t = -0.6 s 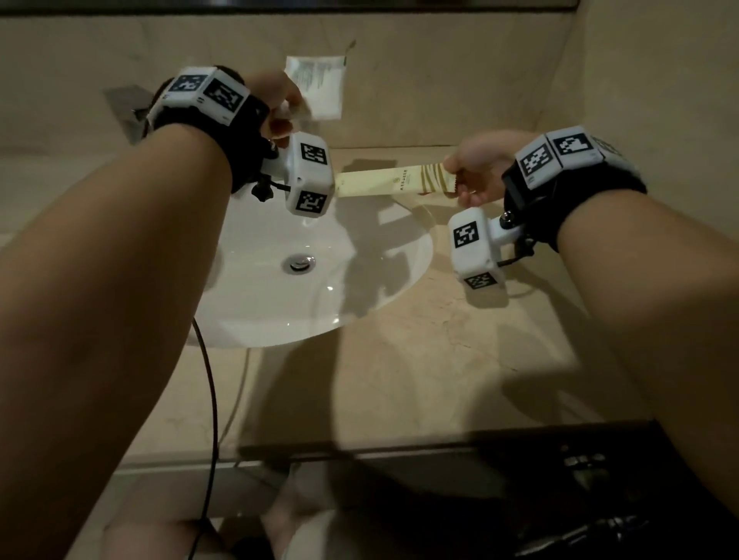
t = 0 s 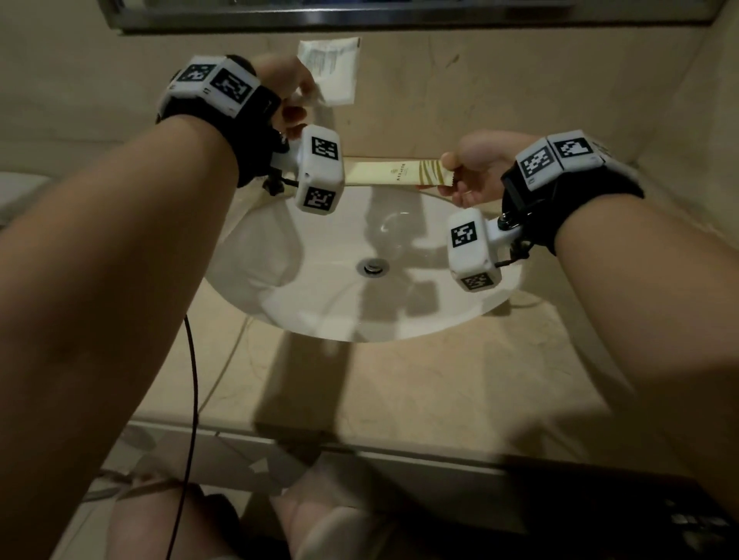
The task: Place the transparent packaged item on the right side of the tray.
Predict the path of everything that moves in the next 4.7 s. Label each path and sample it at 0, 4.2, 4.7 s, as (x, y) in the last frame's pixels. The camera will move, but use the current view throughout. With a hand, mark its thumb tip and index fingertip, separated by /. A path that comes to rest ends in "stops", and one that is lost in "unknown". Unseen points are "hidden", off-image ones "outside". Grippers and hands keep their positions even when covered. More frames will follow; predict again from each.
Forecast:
long yellow packet: (397, 173) (89, 268) (89, 268)
transparent razor packet: (320, 117) outside (25, 140)
small white vanity kit sachet: (329, 72) outside outside
left hand: (310, 99)/(316, 100) outside outside
right hand: (446, 165)/(431, 179) (156, 250)/(159, 250) (66, 161)/(79, 189)

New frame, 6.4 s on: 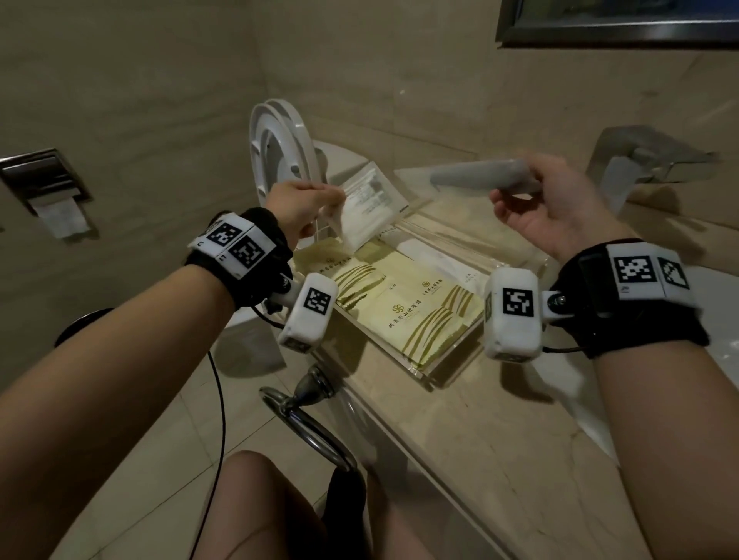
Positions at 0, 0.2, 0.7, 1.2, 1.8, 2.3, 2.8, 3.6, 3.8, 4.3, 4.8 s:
transparent razor packet: (464, 177) (455, 180) (446, 190) (424, 181) (421, 212) (435, 222) (450, 192) (441, 264) (434, 264) (429, 275) (436, 270)
small white vanity kit sachet: (369, 206) (368, 190) (345, 178) (369, 176) (401, 130) (402, 135) (378, 154) (368, 190) (369, 191) (360, 193) (367, 197)
left hand: (345, 197)/(344, 199) (339, 187)/(334, 190) (320, 193)/(343, 186) (383, 152)/(392, 193) (385, 189)/(407, 149) (385, 189)/(408, 149) (375, 156)/(381, 154) (365, 188)/(372, 191) (365, 189)/(370, 190) (352, 193)/(361, 195) (362, 195)/(371, 199)
right hand: (509, 156)/(507, 163) (487, 187)/(488, 162) (476, 216)/(484, 188) (484, 195)/(488, 191) (458, 186)/(457, 175) (441, 214)/(422, 221) (455, 198)/(461, 210) (451, 265)/(438, 249) (453, 269)/(435, 246) (451, 271)/(427, 250) (468, 270)/(443, 241)

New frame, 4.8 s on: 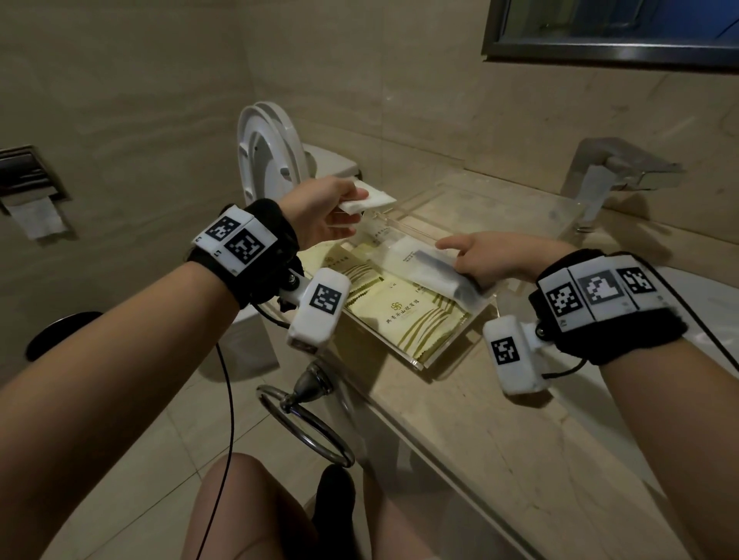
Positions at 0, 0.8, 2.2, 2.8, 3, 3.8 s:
small white vanity kit sachet: (366, 199) (379, 194) (375, 211) (381, 220) (380, 219) (369, 207)
left hand: (362, 197)/(370, 201) (370, 197)/(388, 199) (346, 205)/(360, 198) (359, 205)/(370, 198) (358, 208)/(369, 202) (343, 250)/(328, 223)
right hand: (462, 269)/(437, 242) (427, 285)/(414, 262) (424, 185)/(408, 169) (405, 212)/(404, 206) (403, 210)/(403, 199) (396, 201)/(392, 206)

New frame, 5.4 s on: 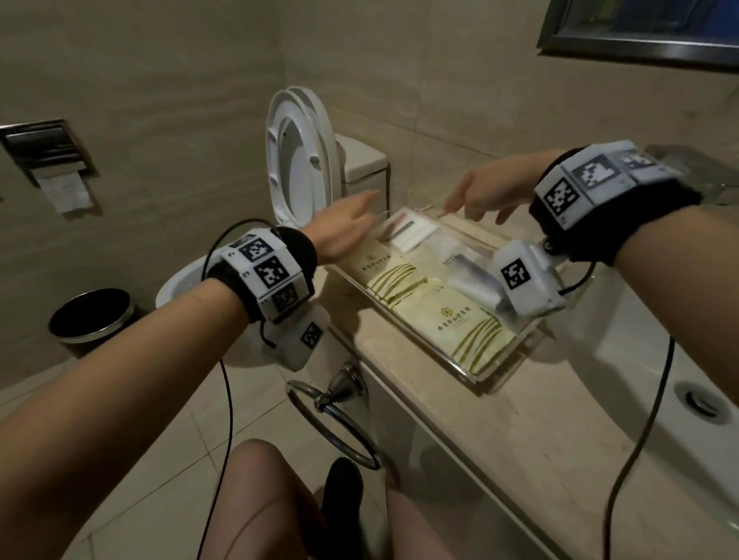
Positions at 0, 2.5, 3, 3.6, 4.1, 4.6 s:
transparent razor packet: (466, 275) hidden hidden (521, 291) (542, 294) (544, 292)
small white vanity kit sachet: (405, 230) hidden hidden (436, 230) (453, 223) (460, 222)
clear lidded tray with yellow packets: (439, 294) hidden hidden (473, 285) (490, 282) (493, 279)

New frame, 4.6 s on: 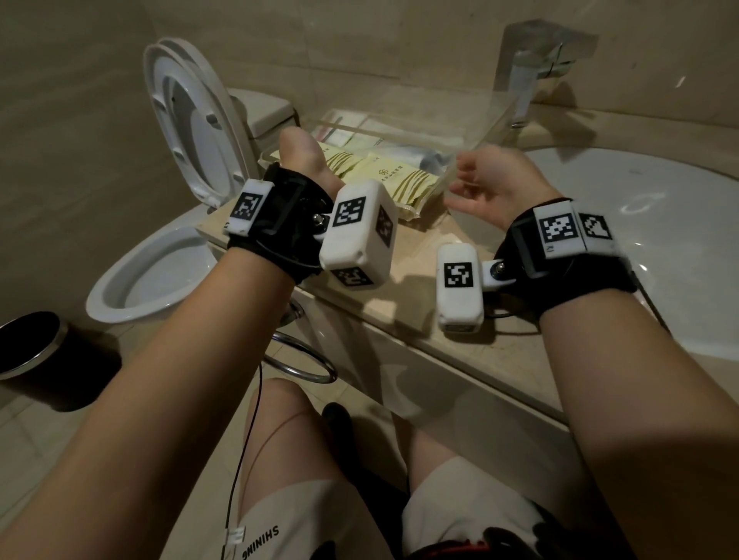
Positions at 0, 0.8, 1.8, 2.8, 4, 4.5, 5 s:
transparent razor packet: (404, 155) (406, 139) (414, 127) (430, 111) (428, 108) (434, 105) (438, 104)
small white vanity kit sachet: (344, 128) (347, 120) (358, 111) (377, 97) (371, 92) (379, 91) (381, 90)
clear lidded tray with yellow packets: (374, 166) (374, 154) (385, 140) (405, 122) (400, 117) (408, 115) (410, 115)
left hand: (309, 139)/(300, 159) (322, 125)/(327, 147) (326, 109)/(327, 145) (354, 89)/(377, 124) (325, 130)/(344, 125) (330, 99)/(360, 99) (342, 96)/(362, 113)
right hand: (457, 172)/(448, 165) (453, 163)/(432, 156) (461, 155)/(449, 163) (434, 151)/(417, 143) (396, 167)/(394, 165) (409, 185)/(400, 172) (416, 186)/(421, 194)

